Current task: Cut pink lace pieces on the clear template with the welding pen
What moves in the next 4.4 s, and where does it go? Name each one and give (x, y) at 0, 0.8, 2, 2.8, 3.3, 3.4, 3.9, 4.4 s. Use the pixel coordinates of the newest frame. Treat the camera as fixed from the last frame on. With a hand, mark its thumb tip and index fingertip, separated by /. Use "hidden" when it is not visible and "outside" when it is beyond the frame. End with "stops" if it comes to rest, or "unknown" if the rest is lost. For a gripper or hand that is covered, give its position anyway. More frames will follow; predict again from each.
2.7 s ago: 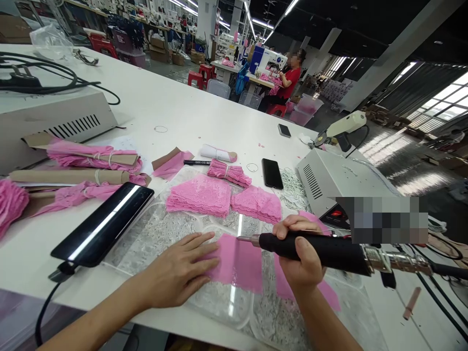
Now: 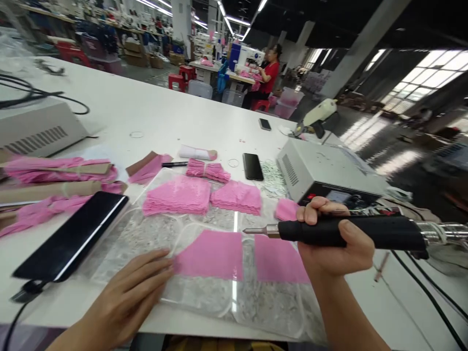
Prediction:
black welding pen: (351, 232) (367, 239) (352, 239) (409, 246) (404, 245) (403, 244) (366, 240) (352, 239)
left hand: (155, 284)/(178, 273) (278, 303)/(289, 288) (282, 318)/(285, 297) (296, 317)/(301, 283) (299, 317)/(300, 283) (299, 318)/(300, 284) (302, 323)/(298, 285) (302, 323)/(297, 284)
right hand: (340, 223)/(327, 214) (340, 229)/(333, 223) (330, 228)/(323, 223) (378, 234)/(367, 229) (371, 233)/(362, 229) (369, 231)/(362, 230) (342, 229)/(335, 223) (327, 228)/(322, 222)

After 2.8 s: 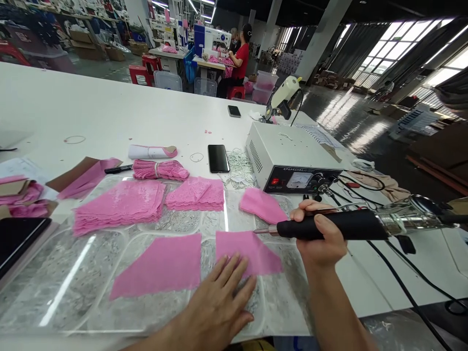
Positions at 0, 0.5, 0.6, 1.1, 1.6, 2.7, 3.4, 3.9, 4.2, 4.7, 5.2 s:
black welding pen: (344, 226) (340, 225) (339, 224) (302, 228) (289, 229) (288, 235) (289, 240) (295, 236) (363, 238) (341, 240) (331, 239)
left hand: (253, 316)/(258, 278) (255, 316)/(257, 278) (255, 317)/(257, 279) (257, 322)/(255, 281) (257, 322)/(255, 280) (256, 323)/(253, 283) (255, 321)/(251, 284) (255, 318)/(252, 284) (232, 281)/(238, 268) (228, 272)/(229, 255) (231, 274)/(229, 255)
right hand: (318, 218)/(310, 213) (312, 217)/(305, 215) (310, 216)/(305, 215) (282, 220)/(276, 214) (268, 221)/(264, 215) (271, 228)/(263, 224) (275, 235)/(266, 231) (279, 233)/(270, 228) (343, 227)/(331, 222) (319, 227)/(312, 222) (308, 228)/(303, 222)

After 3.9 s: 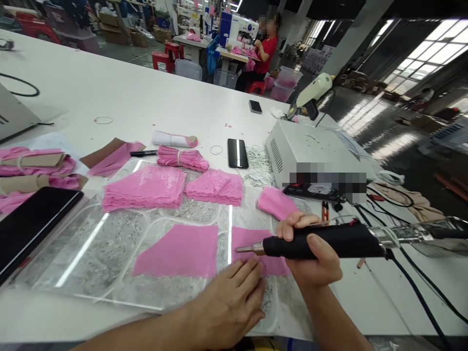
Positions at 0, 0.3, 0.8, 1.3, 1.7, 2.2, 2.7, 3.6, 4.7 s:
black welding pen: (333, 242) (411, 255) (384, 253) (371, 250) (368, 250) (360, 248) (347, 241) (409, 273) (430, 287)
left hand: (269, 315)/(267, 282) (250, 276)/(257, 264) (245, 267)/(247, 250) (249, 268)/(246, 250) (250, 270)/(246, 250) (248, 269)/(246, 251) (247, 269)/(245, 251) (250, 271)/(251, 254) (248, 271)/(251, 253)
right hand: (313, 236)/(302, 230) (385, 240)/(370, 232) (354, 236)/(345, 230) (341, 235)/(335, 228) (340, 235)/(334, 228) (330, 232)/(325, 226) (315, 227)/(310, 223) (373, 255)/(363, 245) (387, 264)/(377, 259)

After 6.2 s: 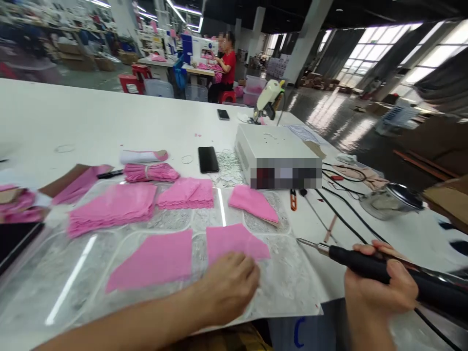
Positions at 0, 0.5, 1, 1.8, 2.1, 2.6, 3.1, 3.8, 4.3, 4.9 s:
black welding pen: (399, 275) (353, 272) (306, 268) stops
pink lined lace piece: (155, 260) (155, 260) hidden hidden hidden hidden (126, 213) (179, 199) hidden hidden
pink lined lace piece: (235, 243) (230, 257) (169, 261) (157, 267) (158, 265) (153, 267) (129, 210) (180, 196) (195, 193) (187, 193)
left hand: (255, 283)/(254, 282) (240, 235)/(241, 234) (126, 274)/(132, 272) (112, 284)/(120, 284) (111, 286)/(116, 286) (104, 298)/(118, 285) (84, 201)/(92, 208) (156, 205)/(156, 207) (183, 196)/(190, 193) (157, 220)/(160, 224)

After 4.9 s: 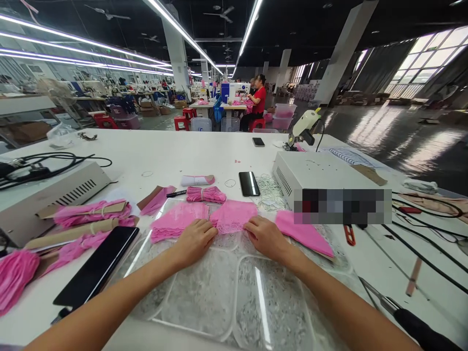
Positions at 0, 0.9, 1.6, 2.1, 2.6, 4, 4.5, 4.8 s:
pink lace piece: hidden hidden (226, 213) (232, 210) (256, 206) (306, 280) stops
plain pink fabric piece: (304, 232) (304, 232) (304, 232) (304, 232) (304, 232) (295, 226) stops
left hand: (213, 235)/(214, 239) (221, 218)/(220, 212) (221, 215)/(220, 211) (221, 219)/(218, 214) (259, 215)/(251, 212) (285, 223)/(283, 216) (286, 224)/(283, 217) (285, 227)/(284, 221)
right hand: (250, 230)/(245, 235) (243, 222)/(237, 222) (222, 216)/(219, 217) (234, 200)/(234, 204) (264, 190)/(264, 196) (325, 241)/(320, 243) stops

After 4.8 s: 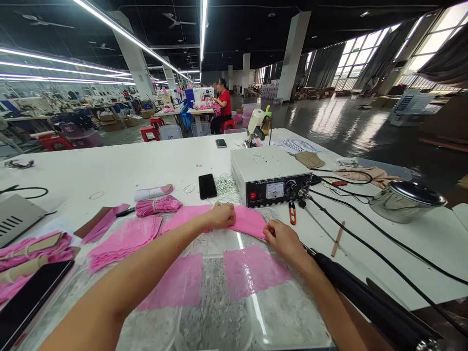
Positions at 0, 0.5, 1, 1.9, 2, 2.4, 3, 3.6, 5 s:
plain pink fabric piece: (249, 221) (248, 221) (251, 225) (254, 267) (252, 268) (250, 264) (250, 263) (248, 263) (185, 287)
right hand: (267, 230)/(265, 234) (267, 227)/(265, 232) (264, 242)/(263, 247) (275, 282)/(272, 284) (271, 283)/(268, 284) (254, 283)/(254, 290) (251, 283)/(251, 290) (263, 255)/(256, 261) (192, 289)/(193, 289)

